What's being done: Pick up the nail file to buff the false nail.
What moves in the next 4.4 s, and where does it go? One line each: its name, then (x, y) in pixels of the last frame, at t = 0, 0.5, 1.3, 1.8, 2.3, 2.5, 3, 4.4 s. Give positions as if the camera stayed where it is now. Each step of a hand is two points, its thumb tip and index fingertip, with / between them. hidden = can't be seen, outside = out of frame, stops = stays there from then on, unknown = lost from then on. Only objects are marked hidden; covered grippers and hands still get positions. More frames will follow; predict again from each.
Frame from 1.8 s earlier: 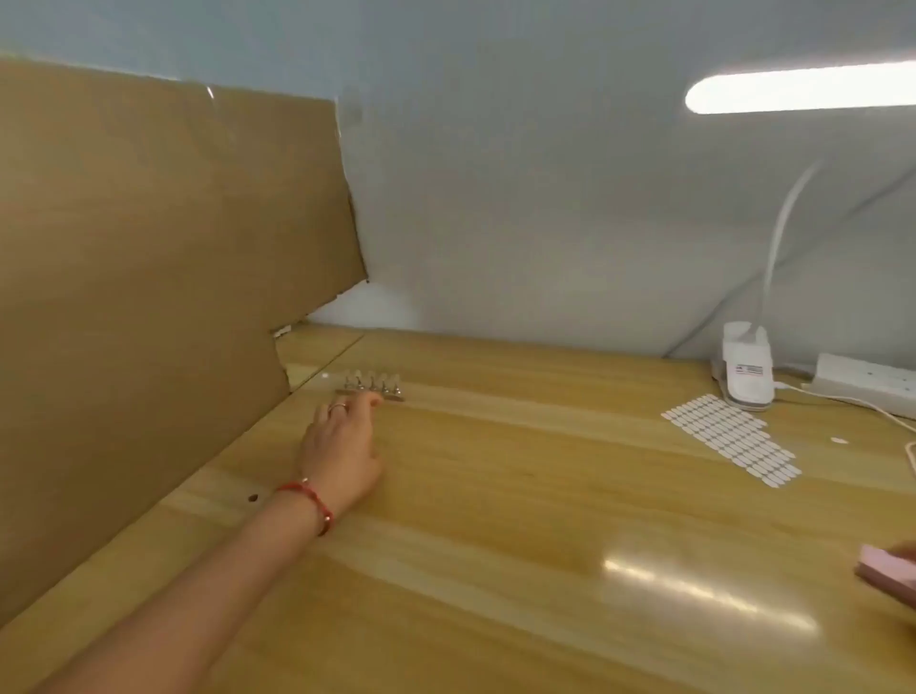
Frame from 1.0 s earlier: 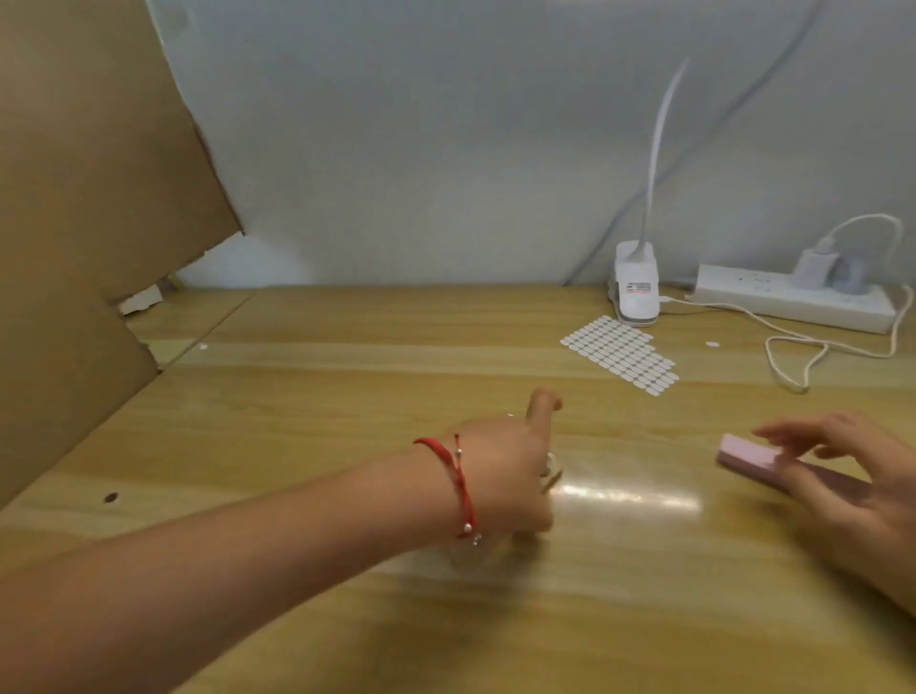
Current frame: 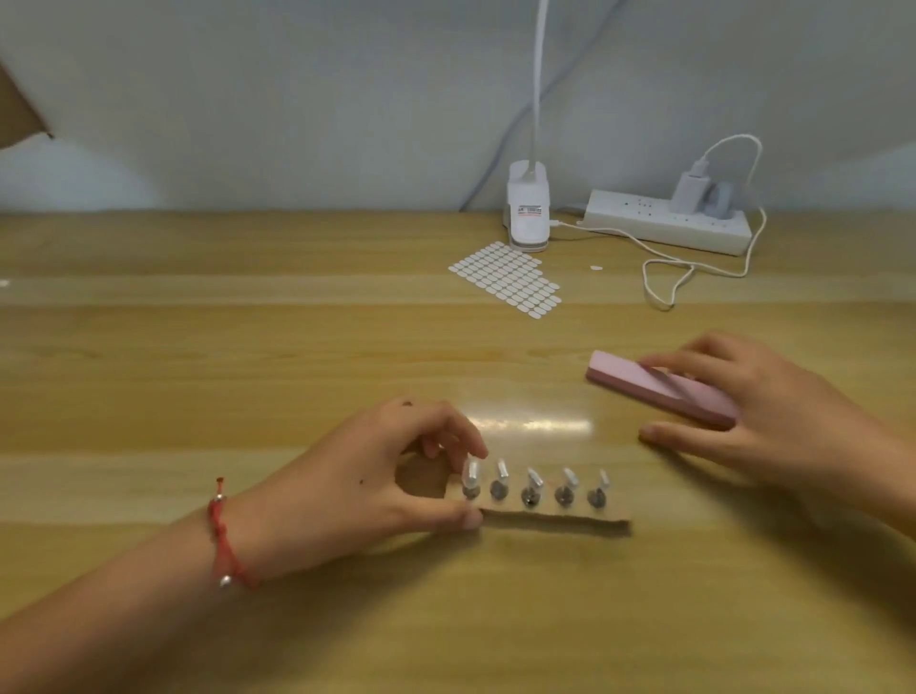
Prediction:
pink nail file block: (694, 398) (690, 379) (566, 384) (539, 420) (506, 477) (512, 464) (501, 481) (498, 487)
false nail on metal peg: (472, 479) (471, 526) (495, 436) (497, 434) (493, 438) (492, 439) (489, 443) (495, 439)
false nail on metal peg: (499, 482) (494, 502) (494, 502) hidden hidden hidden hidden hidden
left hand: (487, 520)/(492, 452) (486, 517)/(481, 513) (495, 443)/(522, 436) (490, 434)/(507, 378) (479, 427)/(509, 411) (481, 428)/(507, 416) (489, 437)/(521, 417) (491, 443)/(513, 417)
right hand: (650, 432)/(627, 365) (679, 389)/(657, 344) (584, 420)/(534, 393) (575, 430)/(515, 423) (557, 460)/(487, 466) (557, 450)/(488, 454) (545, 464)/(482, 466) (533, 479)/(478, 483)

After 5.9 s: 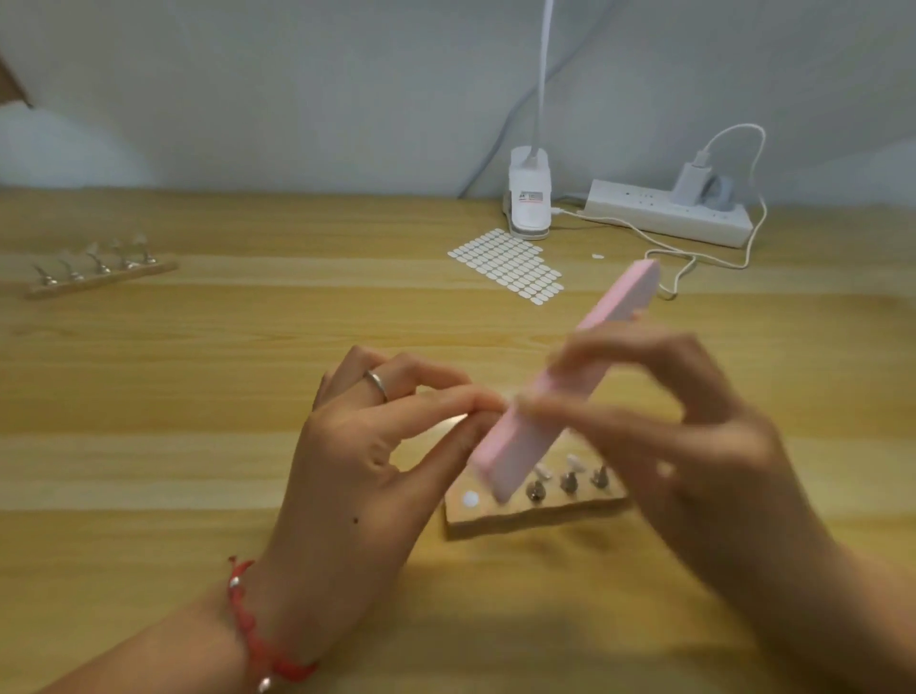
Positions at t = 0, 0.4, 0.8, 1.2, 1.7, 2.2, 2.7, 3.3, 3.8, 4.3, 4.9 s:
pink nail file block: (567, 379) (547, 422) (564, 410) (598, 355) (541, 434) (596, 381) (540, 434) (578, 372) (650, 323) (650, 330) (637, 343)
false nail on metal peg: (508, 405) (513, 405) (525, 419) (518, 409) (511, 409) (505, 409) (510, 419) (495, 407) (484, 399) (445, 385) (478, 456)
left hand: (501, 415)/(527, 402) (525, 459)/(505, 415) (524, 466)/(534, 432) (517, 446)/(526, 423) (519, 445)/(527, 418) (543, 446)/(531, 405) (509, 421)/(524, 403) (501, 415)/(516, 392) (479, 404)/(492, 386) (445, 397)/(460, 387) (499, 479)/(489, 464)
right hand: (577, 409)/(528, 382) (556, 436)/(506, 429) (539, 482)/(485, 471) (566, 430)/(519, 415) (533, 465)/(487, 460) (593, 420)/(540, 399) (553, 451)/(503, 434) (570, 416)/(517, 405) (637, 357)/(628, 308) (630, 368)/(623, 322) (637, 374)/(625, 324)

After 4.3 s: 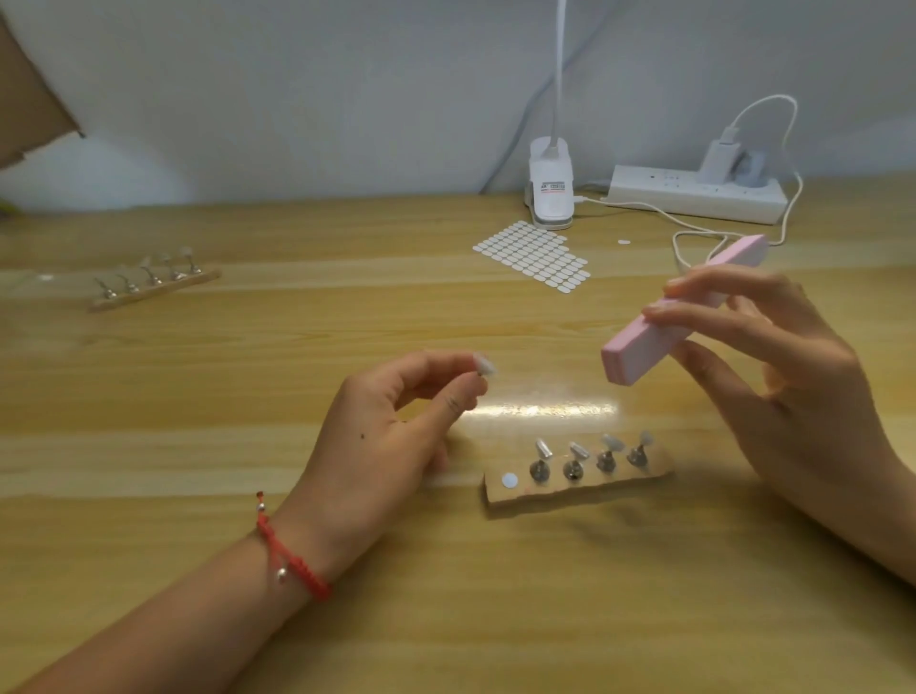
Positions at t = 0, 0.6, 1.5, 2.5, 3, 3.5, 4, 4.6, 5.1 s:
pink nail file block: (684, 308) (671, 321) (654, 333) (600, 379) (609, 365) (673, 300) (583, 407) (614, 346) (613, 349)
false nail on metal peg: (482, 369) (518, 434) (507, 472) stops
false nail on metal peg: (541, 462) (541, 462) (544, 461) (547, 416) (546, 419) (550, 413) (549, 408) stops
left hand: (483, 380)/(496, 372) (540, 456)/(529, 443) (564, 475)/(547, 451) (527, 400)/(549, 396) (529, 406)/(545, 415) (534, 408)/(566, 405) (554, 435)/(569, 450) (553, 425)/(566, 413) (542, 426)/(568, 422)
right hand: (665, 347)/(656, 301) (673, 352)/(658, 303) (657, 364)/(633, 319) (618, 406)/(557, 403) (621, 393)/(565, 393) (657, 329)/(650, 277) (574, 461)/(531, 457) (599, 400)/(552, 400) (611, 392)/(557, 386)

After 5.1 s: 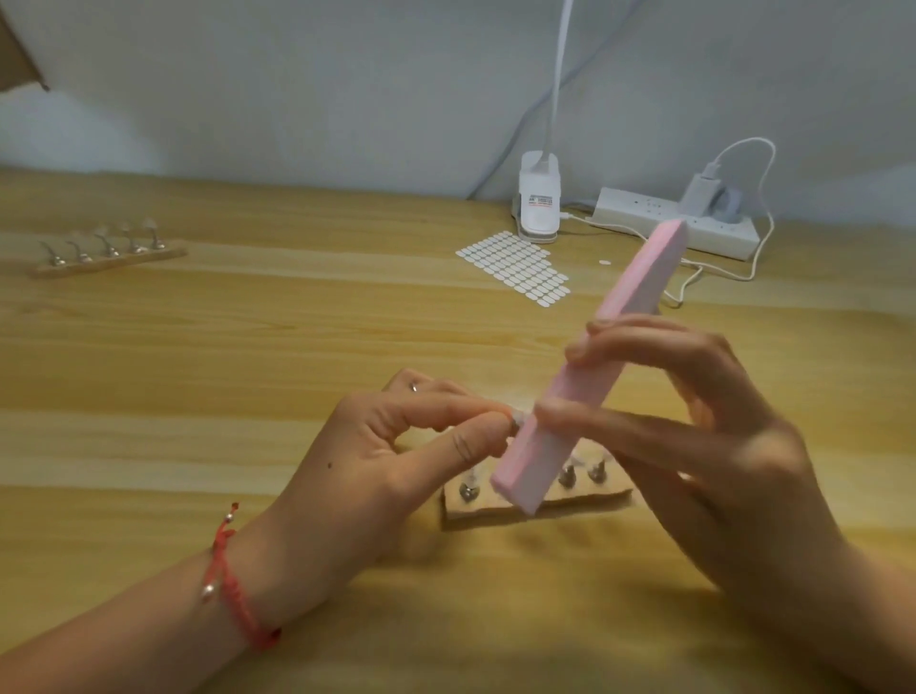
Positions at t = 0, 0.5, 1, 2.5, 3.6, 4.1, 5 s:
pink nail file block: (590, 369) (580, 378) (570, 392) (655, 326) (608, 362) (604, 362) (615, 364)
false nail on metal peg: (517, 421) (517, 419) (515, 414) (511, 411) (527, 420) (524, 417) (494, 393)
left hand: (512, 444)/(538, 440) (523, 447)/(535, 432) (526, 453)/(535, 438) (517, 425)/(523, 391) (511, 447)/(532, 426) (506, 447)/(530, 425) (506, 424)/(512, 402)
right hand: (584, 413)/(531, 402) (580, 425)/(529, 408) (571, 427)/(517, 422) (644, 360)/(630, 307) (566, 432)/(528, 418) (560, 442)/(516, 431) (606, 422)/(553, 411)

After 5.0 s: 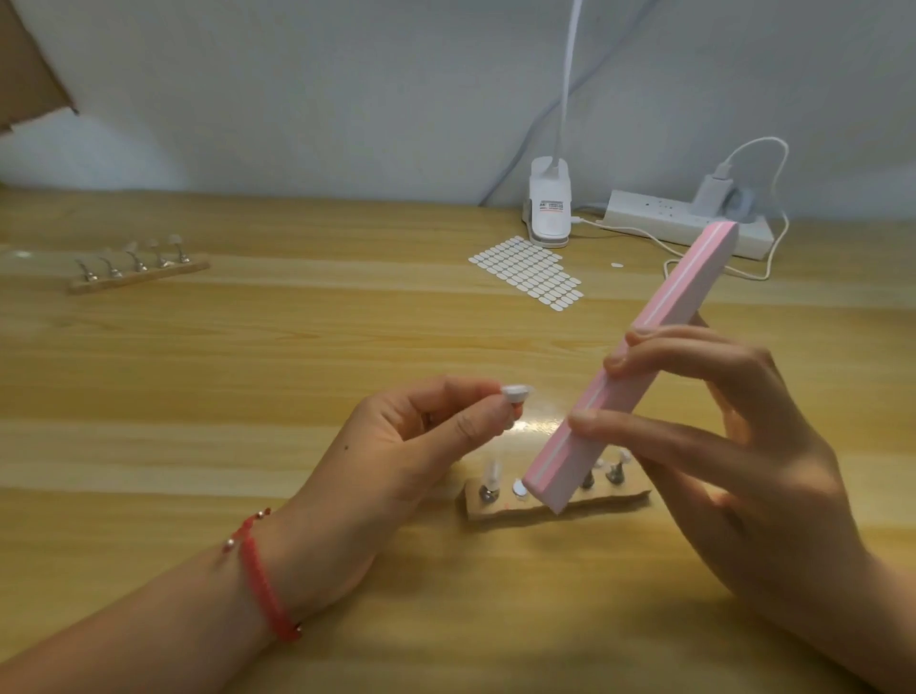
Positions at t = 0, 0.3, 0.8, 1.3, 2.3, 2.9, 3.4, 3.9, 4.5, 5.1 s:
pink nail file block: (631, 366) (620, 376) (587, 403) (583, 402) (595, 402) (601, 381) (589, 391) (652, 342) (651, 348) (640, 355)
false nail on metal peg: (514, 396) (531, 417) (531, 431) (533, 432) (540, 440) (526, 425) (529, 421) (503, 399) (529, 444) (497, 447)
left hand: (526, 426)/(531, 405) (545, 453)/(548, 422) (526, 432)/(549, 440) (527, 424)/(546, 439) (529, 436)/(537, 434) (519, 414)/(534, 413) (518, 410)/(521, 417) (503, 403)/(517, 401) (452, 392)/(484, 378) (497, 442)/(507, 437)
right hand: (623, 423)/(572, 413) (616, 427)/(568, 409) (594, 454)/(541, 428) (583, 442)/(534, 431) (589, 432)/(544, 450) (597, 420)/(557, 405) (584, 425)/(538, 406) (639, 372)/(628, 330) (644, 382)/(631, 334) (632, 389)/(617, 347)

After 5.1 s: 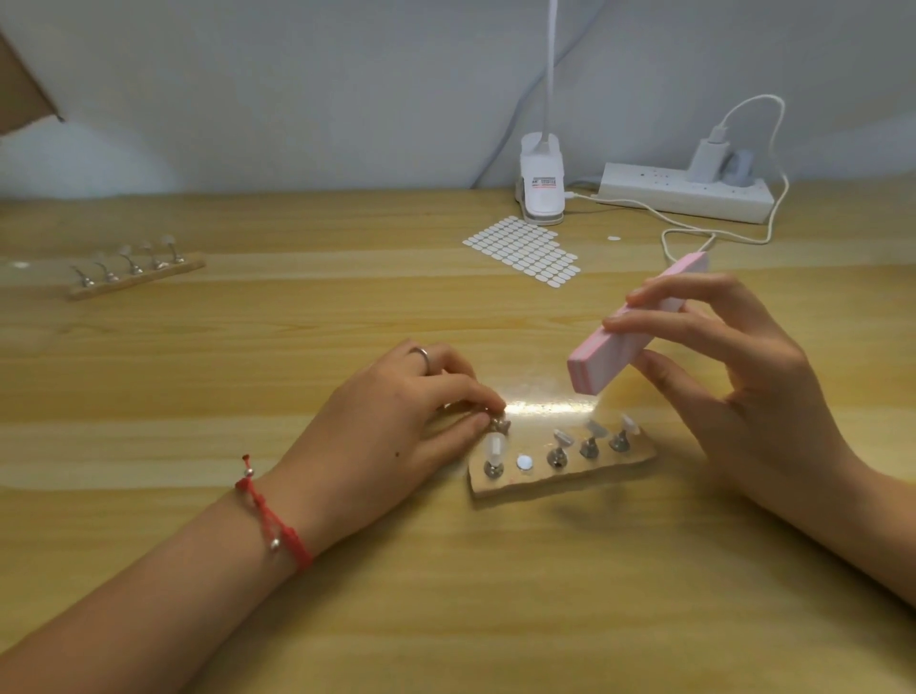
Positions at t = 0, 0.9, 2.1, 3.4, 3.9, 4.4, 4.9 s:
pink nail file block: (638, 322) (609, 352) (637, 320) (636, 327) (633, 330) (593, 365) (593, 363)
false nail on metal peg: (498, 422) (467, 352) (624, 507) (479, 367) (487, 363) (509, 379) (533, 396)
left hand: (498, 417)/(509, 413) (496, 386)/(481, 354) (547, 480)/(572, 465) (481, 356)/(465, 385) (485, 371)/(508, 395) (529, 397)/(552, 397) (526, 392)/(553, 395)
right hand: (632, 357)/(614, 315) (619, 385)/(583, 367) (637, 355)/(633, 297) (637, 362)/(634, 304) (631, 373)/(628, 316) (605, 395)/(568, 380) (598, 408)/(567, 371)

